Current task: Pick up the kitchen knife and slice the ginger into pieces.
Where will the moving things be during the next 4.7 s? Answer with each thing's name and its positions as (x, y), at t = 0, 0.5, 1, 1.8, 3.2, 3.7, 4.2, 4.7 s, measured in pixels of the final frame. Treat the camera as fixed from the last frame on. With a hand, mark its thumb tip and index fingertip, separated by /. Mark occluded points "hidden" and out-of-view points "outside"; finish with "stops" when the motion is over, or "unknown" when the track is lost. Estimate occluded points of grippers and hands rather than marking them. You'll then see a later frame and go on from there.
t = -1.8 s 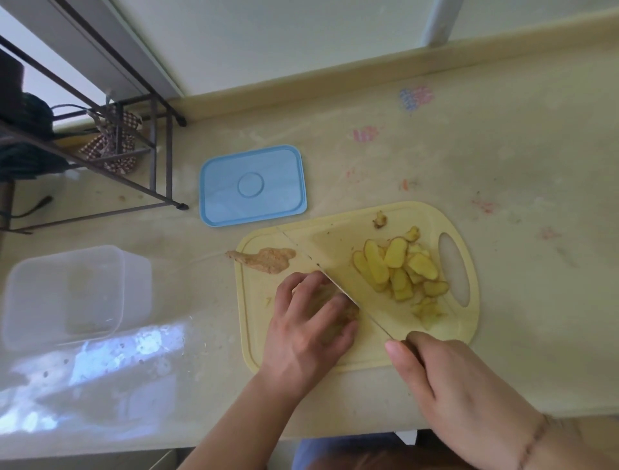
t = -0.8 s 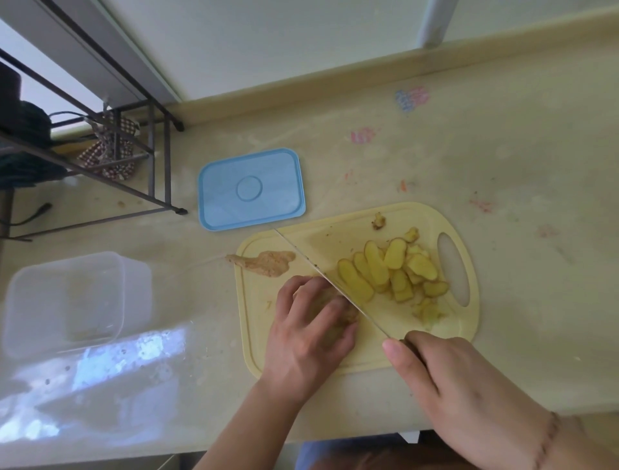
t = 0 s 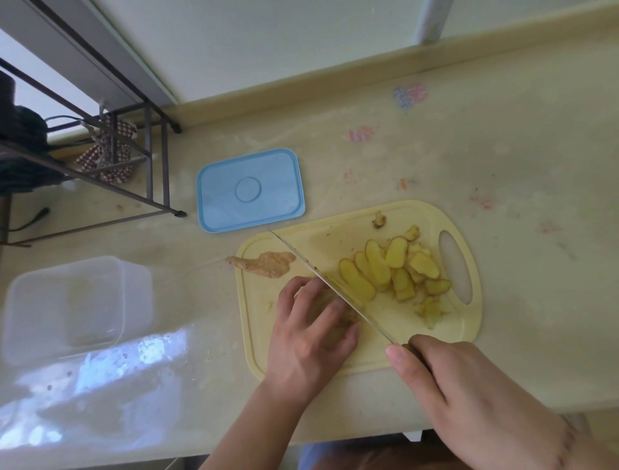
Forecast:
kitchen knife: (349, 303) (347, 294) (331, 273) (355, 304) (353, 305) (352, 305) (317, 270) (344, 297)
right hand: (400, 353)/(427, 387) (390, 331)/(415, 374) (368, 305)/(384, 341) (398, 345)/(426, 385) (390, 344)/(423, 384) (395, 345)/(425, 385) (352, 309)/(362, 339) (385, 335)/(415, 377)

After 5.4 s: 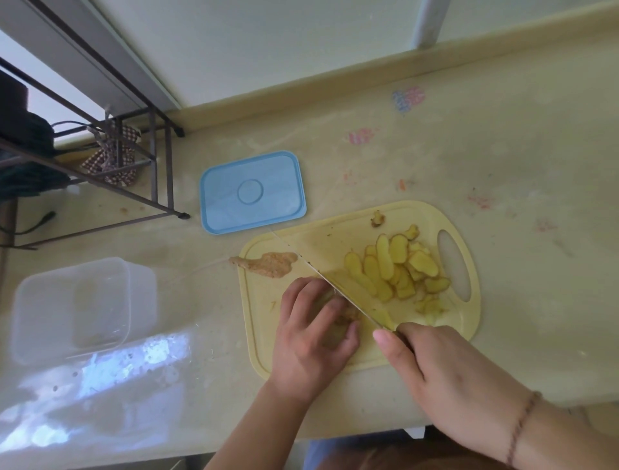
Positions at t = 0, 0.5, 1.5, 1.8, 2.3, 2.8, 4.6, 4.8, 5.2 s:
kitchen knife: (344, 296) (335, 287) (347, 300) (348, 299) (358, 275) (355, 295) (410, 359) (408, 332) (381, 312)
thick ginger chunk: (334, 304) (333, 306) (337, 308) (338, 308) (336, 299) (320, 302) (310, 297) (304, 305) (339, 292)
left hand: (354, 314)/(342, 299) (352, 314)/(342, 299) (352, 313)/(335, 298) (352, 312)/(337, 299) (341, 309)/(329, 297) (323, 320)/(319, 298) (312, 304)/(306, 281) (310, 304)/(296, 287) (343, 296)/(337, 288)
right hand: (385, 331)/(407, 369) (372, 324)/(387, 355) (394, 350)/(420, 380) (394, 341)/(421, 379) (401, 312)/(422, 358) (407, 336)/(435, 360) (453, 458)/outside (465, 365)/(489, 413) (420, 347)/(433, 385)

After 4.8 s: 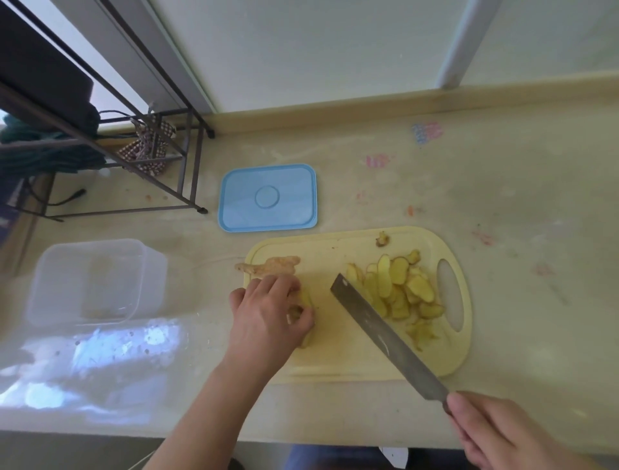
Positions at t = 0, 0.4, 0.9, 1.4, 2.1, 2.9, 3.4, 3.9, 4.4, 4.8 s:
kitchen knife: (397, 351) (373, 327) (369, 332) (370, 335) (354, 312) (354, 310) (354, 312) (352, 313) (350, 308) (338, 285)
thick ginger chunk: (302, 311) (337, 303) stops
left hand: (307, 311)/(297, 293) (339, 307)/(335, 299) (332, 298)/(336, 302) (325, 299)/(335, 305) (320, 301)/(338, 302) (324, 302)/(336, 302) (321, 305)/(338, 303) (314, 309)/(336, 306) (320, 307)/(338, 305) (325, 303)/(338, 301)
right hand: (446, 390)/(463, 441) (405, 365)/(413, 405) (411, 385)/(423, 416) (438, 408)/(425, 415) (392, 357)/(411, 400) (392, 363)/(411, 405) (395, 363)/(415, 407) (387, 366)/(408, 405) (386, 358)/(405, 401) (368, 325)/(379, 365)

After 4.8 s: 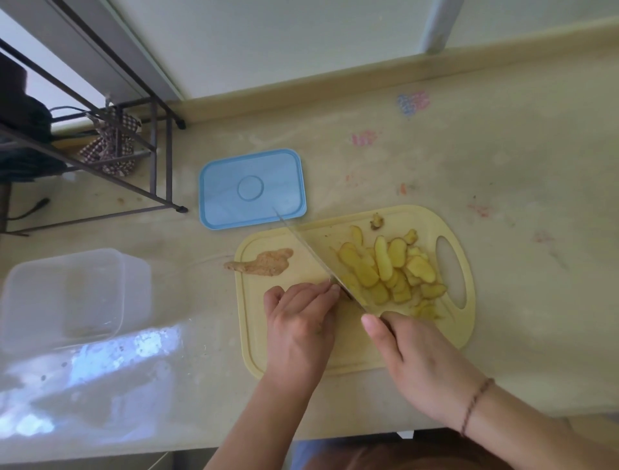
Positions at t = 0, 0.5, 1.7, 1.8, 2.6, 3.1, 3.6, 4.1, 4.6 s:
kitchen knife: (336, 276) (350, 291) (357, 307) (357, 307) (337, 274) (346, 294) (336, 274) (346, 291) (340, 287)
right hand: (372, 316)/(387, 354) (389, 344)/(411, 384) (397, 358)/(422, 395) (399, 360)/(424, 397) (371, 315)/(383, 353) (387, 350)/(405, 384) (371, 319)/(383, 356) (383, 343)/(404, 385) (380, 340)/(398, 374)

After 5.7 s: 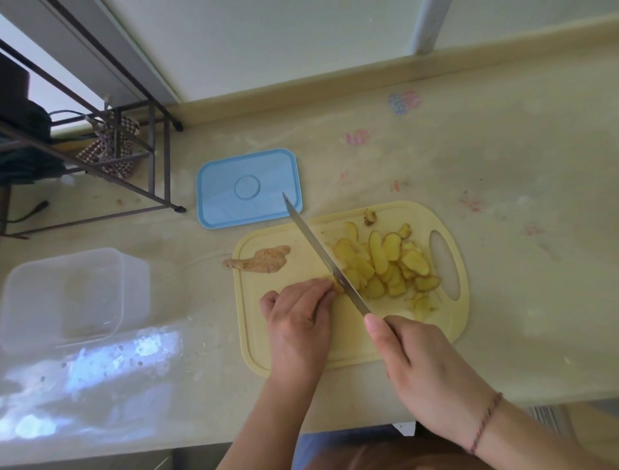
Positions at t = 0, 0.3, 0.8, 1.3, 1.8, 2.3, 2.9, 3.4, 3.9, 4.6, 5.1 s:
right hand: (376, 317)/(387, 358) (374, 321)/(395, 362) (377, 311)/(393, 353) (377, 323)/(396, 366) (374, 325)/(392, 364) (360, 311)/(376, 350) (378, 324)/(388, 363) (376, 326)/(394, 364) (380, 325)/(395, 364) (381, 330)/(398, 368) (382, 331)/(394, 364)

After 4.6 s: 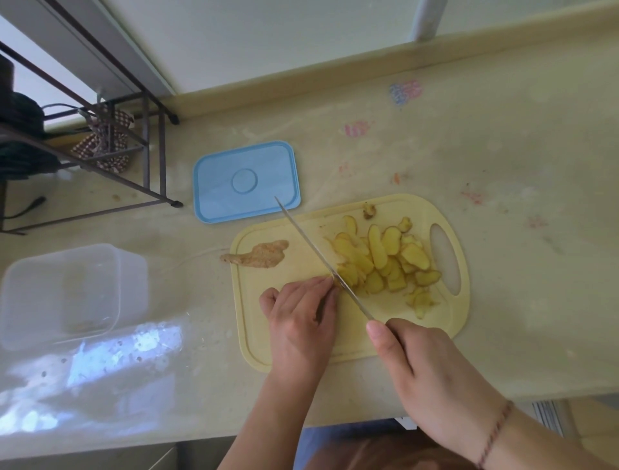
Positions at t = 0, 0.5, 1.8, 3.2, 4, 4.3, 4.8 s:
kitchen knife: (337, 275) (338, 274) (346, 270) stops
right hand: (378, 326)/(396, 364) (379, 327)/(392, 360) (377, 309)/(392, 352) (385, 324)/(402, 362) (388, 318)/(403, 362) stops

